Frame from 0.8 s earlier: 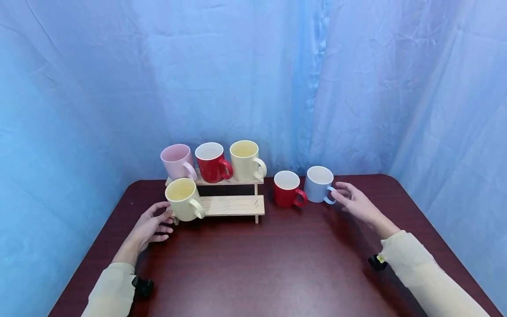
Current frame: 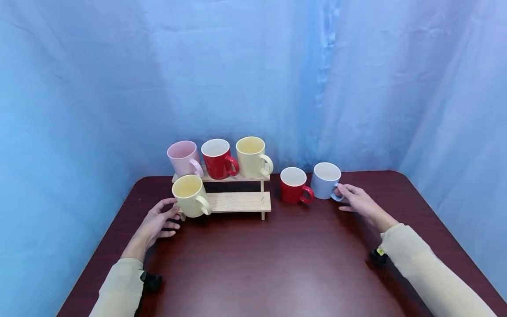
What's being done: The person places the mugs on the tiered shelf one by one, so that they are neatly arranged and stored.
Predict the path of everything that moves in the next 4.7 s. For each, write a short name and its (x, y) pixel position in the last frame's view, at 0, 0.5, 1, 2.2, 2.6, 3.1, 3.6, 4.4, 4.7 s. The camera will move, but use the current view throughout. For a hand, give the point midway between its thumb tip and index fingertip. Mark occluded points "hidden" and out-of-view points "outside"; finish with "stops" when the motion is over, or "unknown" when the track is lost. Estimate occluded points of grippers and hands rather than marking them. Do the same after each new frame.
light blue mug: (326, 180) (326, 181) (325, 181) (313, 178) (277, 187) (242, 194) (229, 195) (223, 193) (223, 192)
right hand: (339, 187) (339, 189) (339, 189) (338, 190) (298, 196) (261, 201) (248, 200) (240, 200) (240, 198)

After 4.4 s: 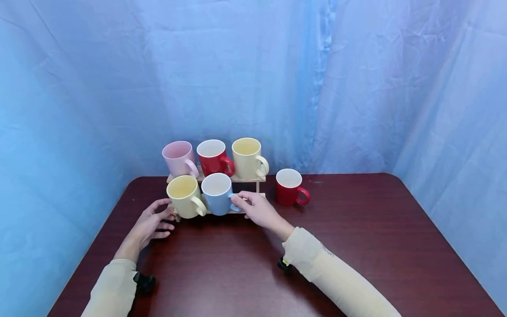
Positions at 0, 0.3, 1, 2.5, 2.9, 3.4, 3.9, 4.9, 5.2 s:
right hand: (236, 201) (236, 199) (234, 201) (307, 185) (303, 189) (303, 191) (302, 191) (304, 194) (305, 197)

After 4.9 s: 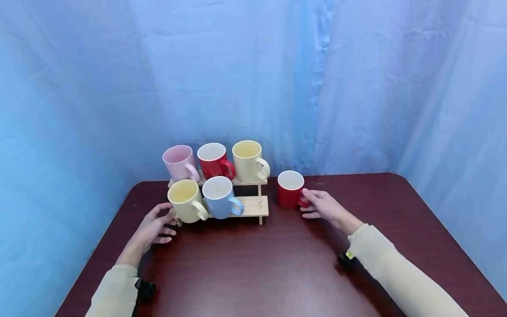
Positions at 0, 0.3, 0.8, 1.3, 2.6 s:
red mug with white interior: (291, 189) (291, 191) (293, 193) (280, 200) (251, 195)
right hand: (307, 196) (308, 199) (312, 202) (300, 205) (269, 199)

